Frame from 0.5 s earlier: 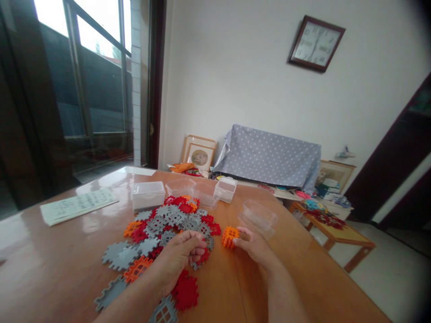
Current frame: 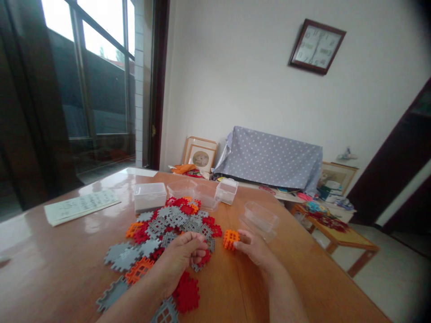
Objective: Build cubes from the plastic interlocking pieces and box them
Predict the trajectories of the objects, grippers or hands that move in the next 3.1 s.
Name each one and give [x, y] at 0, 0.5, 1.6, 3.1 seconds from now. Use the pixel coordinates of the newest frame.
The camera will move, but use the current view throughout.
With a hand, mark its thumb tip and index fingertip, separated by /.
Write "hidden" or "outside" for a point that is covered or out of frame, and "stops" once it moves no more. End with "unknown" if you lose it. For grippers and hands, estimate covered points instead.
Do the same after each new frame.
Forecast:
left hand: [206, 238]/[204, 241] [200, 233]/[199, 236] [168, 221]/[161, 216] [178, 240]/[177, 224]
right hand: [236, 243]/[237, 231] [245, 226]/[241, 226] [197, 257]/[195, 247] [186, 196]/[185, 199]

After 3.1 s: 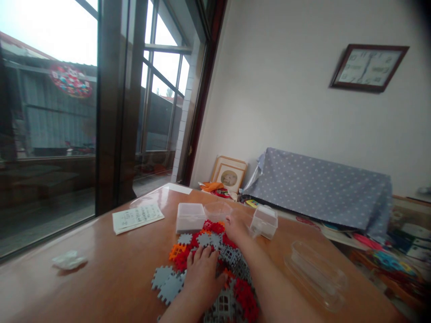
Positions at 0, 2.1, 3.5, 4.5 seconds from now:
left hand: [224, 277]/[220, 254] [228, 277]/[215, 247] [223, 269]/[223, 257] [215, 252]/[211, 256]
right hand: [227, 222]/[225, 224] [239, 235]/[241, 241] [241, 305]/[246, 279] [254, 292]/[248, 280]

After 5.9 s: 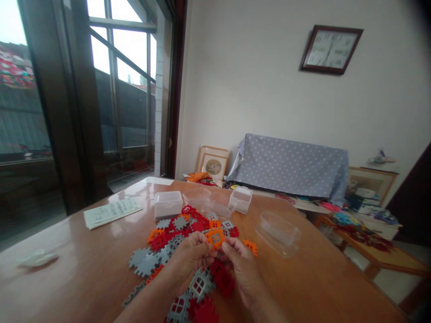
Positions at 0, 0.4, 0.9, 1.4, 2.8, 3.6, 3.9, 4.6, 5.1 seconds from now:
orange window piece: [215, 238] [219, 246] [216, 241] [239, 231] [248, 246] stops
orange window piece: hidden hidden hidden hidden [196, 256] [196, 256] [193, 251] [195, 238] [204, 239]
left hand: [215, 247]/[208, 246] [217, 244]/[214, 248] [215, 246]/[211, 248] [213, 241]/[212, 244] [203, 234]/[202, 238] [185, 264]/[199, 258] [189, 252]/[196, 251] [194, 231]/[190, 240] [202, 239]/[199, 240]
right hand: [225, 243]/[221, 243] [225, 247]/[222, 245] [221, 256]/[225, 234] [241, 243]/[245, 228] [251, 237]/[249, 239] [215, 275]/[216, 254] [215, 270]/[217, 254] [214, 265]/[214, 248] [221, 250]/[220, 241]

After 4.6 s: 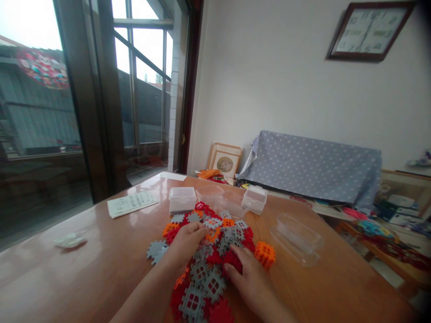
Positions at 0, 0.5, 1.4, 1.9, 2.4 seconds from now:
orange window piece: [212, 236] [221, 238] [230, 257] [244, 247] [269, 247]
left hand: [210, 229]/[206, 237] [217, 238]/[214, 238] [229, 243]/[227, 243] [229, 239]/[226, 242] [235, 244]/[231, 246]
right hand: [229, 265]/[229, 247] [237, 251]/[235, 240] [237, 269]/[234, 242] [249, 259]/[248, 239] [274, 254]/[274, 242]

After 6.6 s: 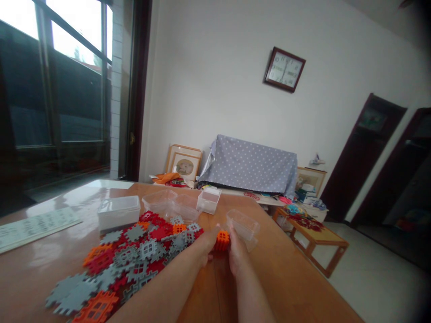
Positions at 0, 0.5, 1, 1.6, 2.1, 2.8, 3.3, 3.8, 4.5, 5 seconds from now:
gray window piece: hidden hidden hidden [150, 252] [147, 247] [135, 236] [145, 244] [145, 248] [133, 256] [133, 256]

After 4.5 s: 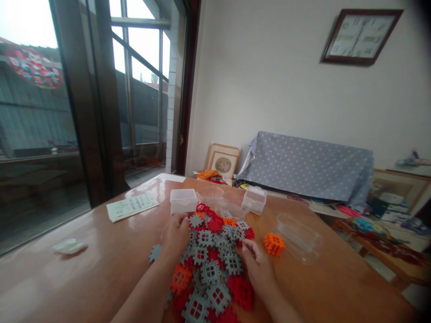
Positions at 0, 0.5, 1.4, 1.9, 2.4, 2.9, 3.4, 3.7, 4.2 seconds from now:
orange lattice piece: [230, 222] [230, 222] [225, 222] [224, 222] [225, 232] [229, 240] [227, 233] stops
left hand: [190, 220]/[192, 218] [201, 237]/[199, 229] [203, 237]/[202, 230] [205, 230]/[204, 228] [206, 222]/[206, 228] [225, 235]/[225, 236] [226, 237]/[223, 227] [226, 237]/[223, 228] [227, 240]/[223, 232]
right hand: [245, 247]/[242, 242] [236, 236]/[235, 230] [224, 222]/[227, 213] [226, 221]/[224, 219] [231, 230]/[228, 227] [237, 247]/[232, 238] [236, 246]/[237, 231] [236, 245]/[236, 232] [232, 249]/[238, 235]

